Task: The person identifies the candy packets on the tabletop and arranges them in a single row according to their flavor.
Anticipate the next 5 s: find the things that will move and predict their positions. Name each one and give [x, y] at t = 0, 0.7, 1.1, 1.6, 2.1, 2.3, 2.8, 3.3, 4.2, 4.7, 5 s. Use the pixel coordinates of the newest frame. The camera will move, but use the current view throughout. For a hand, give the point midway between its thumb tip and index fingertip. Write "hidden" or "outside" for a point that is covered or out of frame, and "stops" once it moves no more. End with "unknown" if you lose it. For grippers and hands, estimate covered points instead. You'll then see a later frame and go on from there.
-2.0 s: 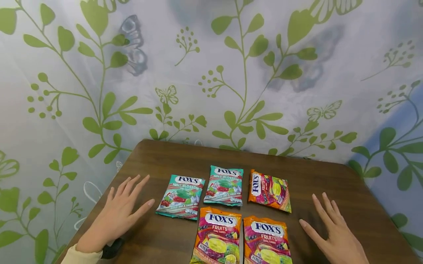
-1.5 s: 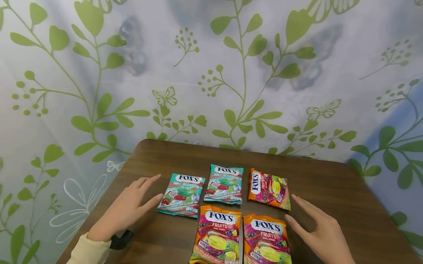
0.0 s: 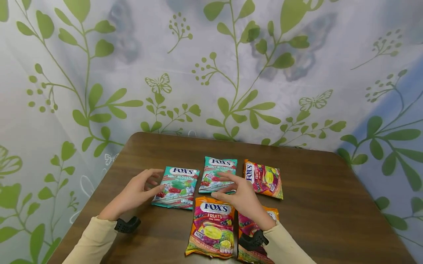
teal Fox's mint candy packet: [176, 188] [176, 188] [176, 187] [176, 188] [176, 187] [175, 187] [165, 179] [154, 168] [139, 153] stops
left hand: [166, 180] [168, 180] [170, 182] [172, 187] [172, 187] [171, 186] [161, 179] [150, 168] [134, 153] stops
right hand: [218, 183] [193, 185] [190, 187] [188, 190] [188, 191] [187, 190] [178, 183] [167, 170] [151, 155] stops

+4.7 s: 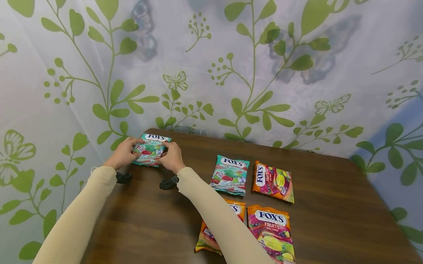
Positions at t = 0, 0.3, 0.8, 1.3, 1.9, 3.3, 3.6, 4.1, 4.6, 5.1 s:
left hand: [144, 148] [144, 148] [144, 149] [149, 143] [164, 139] [193, 155] [199, 159] [207, 165] [214, 169] [218, 172]
right hand: [161, 151] [161, 152] [162, 154] [164, 149] [174, 149] [228, 162] [240, 164] [247, 169] [246, 173] [246, 175]

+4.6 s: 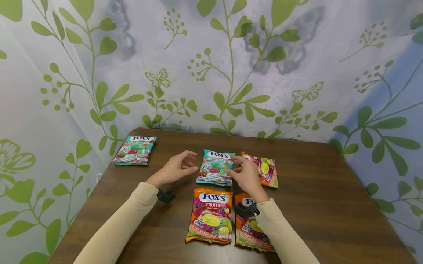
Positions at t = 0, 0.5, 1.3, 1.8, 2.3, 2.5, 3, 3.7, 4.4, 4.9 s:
teal Fox's mint candy packet: [216, 167] [216, 167] [217, 167] [218, 167] [217, 167] [218, 167] [217, 167] [212, 166] [204, 163] [195, 160]
left hand: [199, 163] [204, 165] [210, 168] [210, 169] [211, 169] [211, 169] [211, 169] [206, 168] [197, 164] [189, 160]
right hand: [231, 163] [230, 166] [228, 168] [228, 168] [228, 169] [228, 169] [227, 168] [223, 168] [214, 164] [207, 161]

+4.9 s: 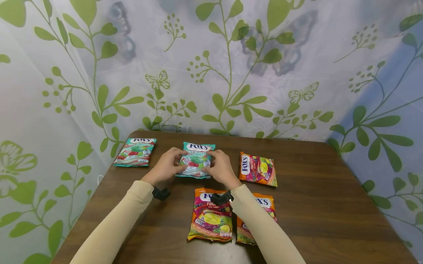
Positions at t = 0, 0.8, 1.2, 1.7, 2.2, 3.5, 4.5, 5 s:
teal Fox's mint candy packet: [196, 160] [184, 155] [180, 154] [175, 153] [172, 152] stops
left hand: [189, 160] [178, 155] [173, 154] [169, 153] stops
right hand: [206, 161] [195, 155] [190, 154] [186, 154] stops

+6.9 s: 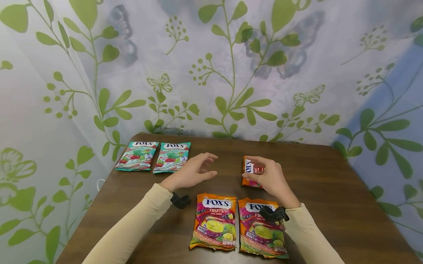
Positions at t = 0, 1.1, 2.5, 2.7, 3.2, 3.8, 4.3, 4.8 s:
orange Fox's fruit candy packet: [256, 172] [256, 172] [262, 175] [262, 174] [262, 174] [259, 175] [253, 174] [244, 169]
left hand: [219, 166] [245, 174] [253, 173] [253, 173] [254, 174] [252, 173] [246, 170] [236, 164]
right hand: [248, 166] [275, 172] [276, 173] [276, 174] [276, 174] [274, 175] [268, 176] [257, 173]

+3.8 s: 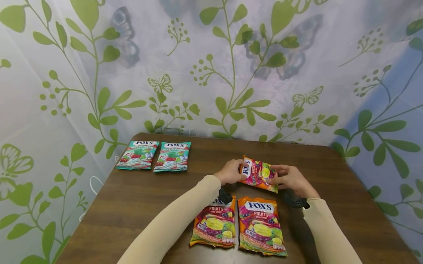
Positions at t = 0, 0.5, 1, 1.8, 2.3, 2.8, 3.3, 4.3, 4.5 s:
orange Fox's fruit candy packet: [258, 174] [252, 173] [243, 169] [227, 162] [220, 157] [214, 155] [212, 155] stops
left hand: [251, 173] [245, 170] [236, 163] [222, 153] [217, 148] [214, 145] [211, 144] [209, 149] [209, 149]
right hand: [273, 175] [267, 175] [257, 172] [236, 169] [226, 166] [219, 164] [213, 163] [211, 166] [211, 168]

